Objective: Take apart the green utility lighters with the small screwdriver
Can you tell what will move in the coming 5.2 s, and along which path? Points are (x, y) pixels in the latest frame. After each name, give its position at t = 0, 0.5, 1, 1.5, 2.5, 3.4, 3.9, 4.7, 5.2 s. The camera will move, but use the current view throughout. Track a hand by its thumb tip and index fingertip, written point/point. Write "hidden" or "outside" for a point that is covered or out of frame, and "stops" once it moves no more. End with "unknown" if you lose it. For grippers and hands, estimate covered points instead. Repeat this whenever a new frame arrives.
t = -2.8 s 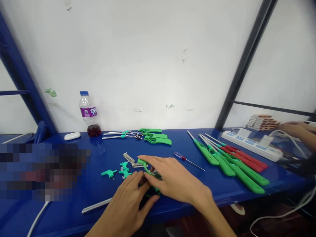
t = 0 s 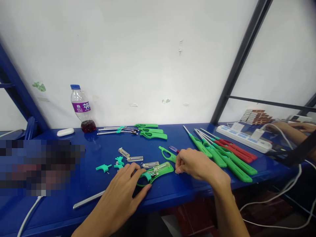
green lighter body shell: (158, 172) (158, 173) (158, 173) (155, 178) (160, 178) (157, 179) stops
teal lighter trigger: (148, 176) (148, 176) (148, 176) (148, 177) (147, 180) (131, 169) stops
clear lighter fuel tank: (161, 168) (162, 168) (162, 168) (162, 170) (162, 173) (160, 172) (155, 172) (157, 171) (157, 169)
metal lighter nozzle tube: (92, 199) (93, 198) (92, 198) (93, 199) (88, 202) (91, 197) (93, 194) (85, 211) (86, 211)
left hand: (147, 183)/(148, 171) (148, 183)/(148, 173) (147, 183)/(149, 171) (147, 185)/(149, 174) (138, 177)/(142, 179) (120, 166)/(126, 167) (144, 175)/(150, 170) (137, 177)/(151, 174) (133, 180)/(151, 172)
right hand: (182, 171)/(179, 174) (180, 171)/(178, 174) (178, 162)/(177, 167) (142, 156)/(142, 160) (165, 167)/(160, 167) (168, 173)/(164, 174) (158, 175)/(157, 172) (160, 172)/(158, 174) (160, 170)/(157, 173)

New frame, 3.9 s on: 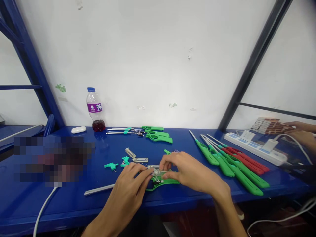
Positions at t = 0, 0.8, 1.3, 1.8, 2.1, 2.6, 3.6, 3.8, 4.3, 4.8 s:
green lighter body shell: (162, 182) (160, 182) (160, 181) (160, 179) (158, 180) (155, 177) (153, 179) (153, 180) (154, 182) (157, 181)
clear lighter fuel tank: (160, 174) (161, 174) (162, 172) (163, 166) (157, 172) (155, 164) (155, 168) stops
metal lighter nozzle tube: (103, 189) (95, 204) (95, 204) (95, 200) (96, 197) (80, 203) (122, 184) (123, 179) (125, 174) (121, 162)
left hand: (149, 176)/(156, 172) (142, 177)/(156, 176) (139, 180)/(156, 174) (145, 176)/(155, 162) (147, 174)/(152, 174) (135, 166)/(139, 170) (120, 181)/(130, 181) (120, 177)/(130, 177) (122, 172)/(131, 172) (120, 161)/(125, 157)
right hand: (163, 178)/(162, 174) (165, 174)/(163, 176) (165, 172)/(162, 175) (170, 165)/(167, 166) (161, 172)/(157, 174) (156, 164)/(152, 163) (167, 183)/(165, 171) (169, 184)/(168, 173) (169, 189)/(168, 176) (175, 195)/(174, 179)

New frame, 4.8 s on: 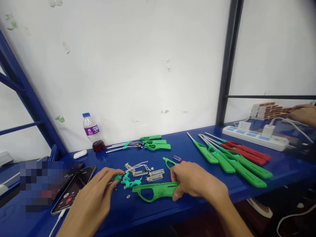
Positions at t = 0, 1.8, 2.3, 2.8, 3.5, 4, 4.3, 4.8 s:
green lighter body shell: (157, 192) (148, 152) (148, 152) hidden hidden hidden hidden hidden
green lighter cover half: (169, 163) (173, 161) (154, 152) (151, 152) (153, 151) (156, 150) stops
metal lighter nozzle tube: (118, 178) hidden (106, 156) (106, 156) (106, 156) (112, 153) stops
green utility lighter: (205, 153) (205, 153) (205, 153) (205, 153) (205, 153) (201, 147) (203, 150) (201, 148)
right hand: (177, 203)/(175, 186) (176, 161)/(174, 159) (156, 151)/(156, 145) (153, 154)/(155, 150) (162, 151)/(161, 146) (193, 146)/(193, 142) (201, 155)/(201, 149) (204, 151)/(202, 144)

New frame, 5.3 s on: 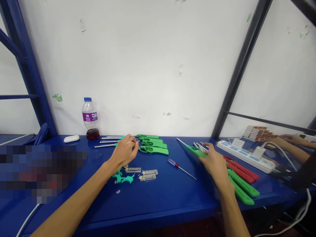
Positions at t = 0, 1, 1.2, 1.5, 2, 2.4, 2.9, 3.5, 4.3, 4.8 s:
small purple-handled screwdriver: (179, 167) (179, 167) (172, 163) (172, 161) (163, 170) (160, 171) (159, 174) (159, 176) (158, 172) (158, 172)
green utility lighter: (199, 153) (150, 198) (141, 203) (138, 200) (136, 198) (137, 199) (137, 198) stops
left hand: (142, 146)/(141, 141) (134, 203)/(145, 185) (124, 209)/(137, 192) (123, 206)/(134, 191) (124, 206)/(132, 190) (125, 208)/(134, 190) (128, 203)/(136, 189) stops
right hand: (202, 157)/(203, 146) (179, 153)/(174, 155) (174, 162)/(175, 162) (172, 161)/(173, 161) (160, 165)/(157, 158) (157, 166)/(153, 160) (158, 158)/(152, 160) (158, 160)/(154, 161) (158, 157)/(153, 159) (157, 153)/(153, 155)

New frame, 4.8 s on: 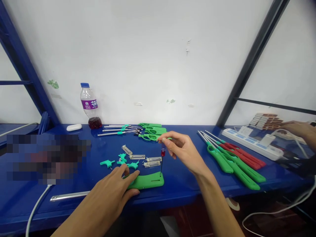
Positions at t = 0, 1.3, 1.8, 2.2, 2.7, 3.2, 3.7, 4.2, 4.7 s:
small purple-handled screwdriver: (162, 158) (160, 158) (173, 156) (193, 161) hidden hidden hidden (183, 161) (183, 161)
green utility lighter: (144, 182) (144, 181) (143, 183) (142, 178) (142, 166) (151, 160) (150, 167) (150, 182) (150, 183)
teal lighter trigger: hidden hidden hidden hidden (128, 165) (144, 159) (148, 171) (152, 181) (152, 183)
left hand: (131, 185)/(139, 173) (133, 186)/(140, 174) (132, 187)/(140, 174) (129, 181)/(137, 168) (133, 169)/(135, 148) (118, 166)/(127, 165) (127, 172)/(136, 163) (129, 181)/(135, 180) (127, 182)/(133, 184)
right hand: (162, 139)/(157, 142) (164, 142)/(159, 145) (170, 142)/(168, 138) (182, 149)/(182, 147) (152, 163)/(148, 153) (159, 160)/(157, 160) (152, 171)/(151, 162) (151, 199)/(155, 178) (153, 201)/(154, 178)

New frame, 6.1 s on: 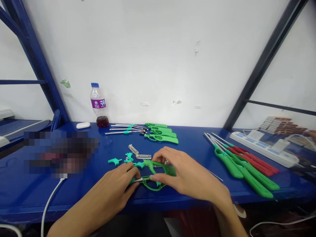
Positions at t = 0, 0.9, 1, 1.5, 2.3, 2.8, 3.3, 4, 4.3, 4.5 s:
green utility lighter: (155, 184) (166, 179) (166, 177) (166, 169) (166, 174) (167, 179) (166, 179) (165, 180) (164, 179) (162, 180)
green lighter cover half: (159, 167) (185, 163) (185, 161) (176, 152) stops
teal lighter trigger: (159, 184) (156, 179) (156, 180) (153, 173) (155, 176) (157, 182) (156, 182) (155, 179) (153, 177) (141, 168)
left hand: (137, 179)/(138, 182) (150, 183)/(159, 170) (153, 184)/(162, 173) (155, 177)/(161, 164) (156, 180)/(161, 172) (157, 185)/(164, 180) (155, 186)/(161, 180) (145, 173)/(149, 180) (141, 169)/(146, 178) (131, 163)/(134, 170)
right hand: (152, 175)/(154, 165) (171, 148)/(174, 148) (174, 148)/(175, 151) (186, 175)/(186, 172) (185, 166)/(180, 170) (170, 154)/(165, 155) (160, 148)/(153, 146) (173, 179)/(170, 178) (174, 177)/(170, 178) (175, 176)/(171, 178)

